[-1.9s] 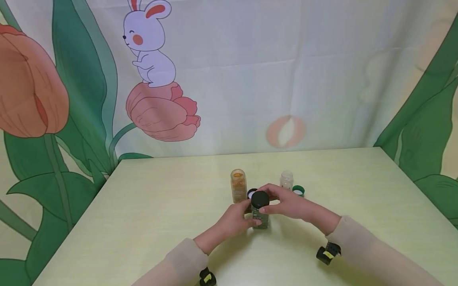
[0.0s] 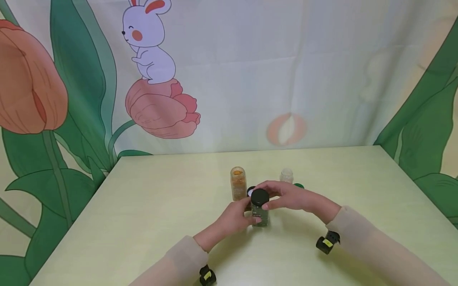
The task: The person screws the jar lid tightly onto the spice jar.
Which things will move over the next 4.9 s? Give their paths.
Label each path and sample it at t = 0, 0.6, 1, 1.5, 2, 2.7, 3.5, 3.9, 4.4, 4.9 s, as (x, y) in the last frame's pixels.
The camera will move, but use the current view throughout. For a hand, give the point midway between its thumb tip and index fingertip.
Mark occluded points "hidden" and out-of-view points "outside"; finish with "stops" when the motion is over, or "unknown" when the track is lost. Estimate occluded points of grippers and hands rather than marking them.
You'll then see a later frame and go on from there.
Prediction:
glass jar of green herbs: (260, 214) (260, 215) (260, 215) (257, 213) (251, 212) (235, 209) (208, 201) (199, 198) (188, 195) (176, 192)
black lid of the herb jar: (260, 197) (260, 196) (260, 196) (257, 197) (251, 195) (233, 193) (204, 186) (194, 183) (183, 180) (171, 178)
left hand: (252, 203) (252, 204) (252, 204) (250, 202) (244, 201) (230, 200) (204, 193) (196, 190) (187, 187) (177, 184)
right hand: (250, 193) (249, 193) (249, 193) (259, 193) (267, 206) (269, 211) stops

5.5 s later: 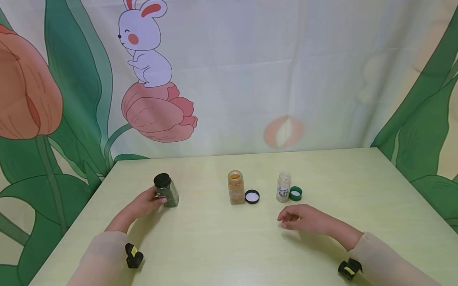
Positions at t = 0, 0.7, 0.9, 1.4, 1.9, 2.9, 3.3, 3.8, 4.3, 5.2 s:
left hand: (168, 187) (167, 185) (161, 178) (153, 182) (178, 191) (263, 202) (271, 192) (271, 181) (274, 178) (275, 178)
right hand: (269, 215) (271, 212) (273, 209) (280, 206) (289, 203) (293, 194) (291, 188) (287, 185) (284, 187) (284, 190)

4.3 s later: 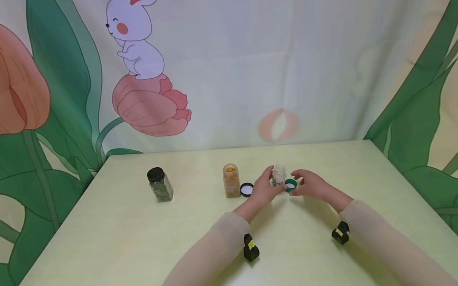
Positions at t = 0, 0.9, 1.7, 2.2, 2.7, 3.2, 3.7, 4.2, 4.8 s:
small white spice jar: (278, 178) (279, 177) (279, 178) (279, 179) (277, 181) (276, 185) (272, 192) (269, 196) (264, 202)
green lid: (291, 185) (290, 186) (292, 185) (293, 185) (293, 182) (294, 181) (288, 183) (285, 186) (279, 190)
left hand: (269, 171) (270, 172) (272, 174) (272, 176) (270, 178) (270, 182) (267, 189) (263, 193) (259, 198)
right hand: (279, 180) (279, 183) (280, 182) (281, 181) (279, 179) (280, 178) (274, 181) (270, 183) (266, 186)

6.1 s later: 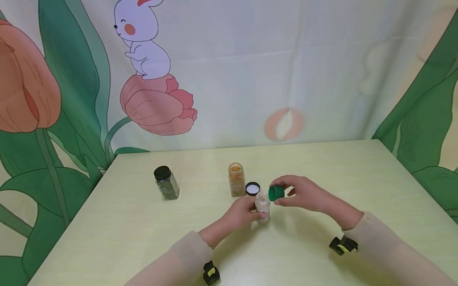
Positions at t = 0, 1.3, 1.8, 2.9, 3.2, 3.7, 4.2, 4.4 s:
green lid: (276, 193) (263, 195) (260, 196) stops
right hand: (263, 190) (250, 194) stops

